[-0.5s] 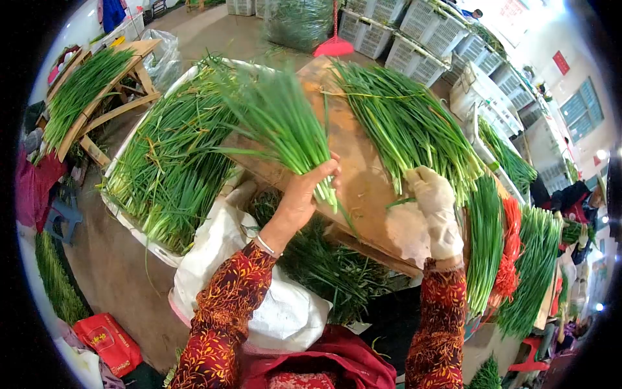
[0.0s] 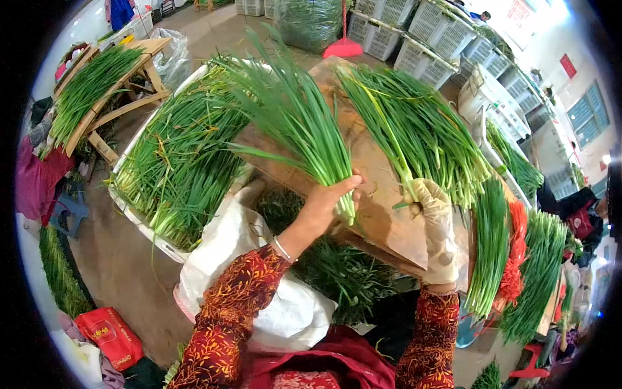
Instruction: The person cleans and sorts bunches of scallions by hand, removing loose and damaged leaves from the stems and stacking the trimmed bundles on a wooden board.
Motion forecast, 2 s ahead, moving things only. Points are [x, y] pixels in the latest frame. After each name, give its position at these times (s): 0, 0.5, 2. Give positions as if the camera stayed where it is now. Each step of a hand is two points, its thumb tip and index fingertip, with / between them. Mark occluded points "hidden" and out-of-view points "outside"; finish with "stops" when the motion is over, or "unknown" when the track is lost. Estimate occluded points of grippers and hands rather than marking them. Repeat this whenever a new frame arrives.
scallion stalk with yellowed leaf: [386, 139] [360, 155] [357, 154]
right hand: [415, 185]/[408, 184] [376, 175]/[377, 171] [364, 209]/[368, 213]

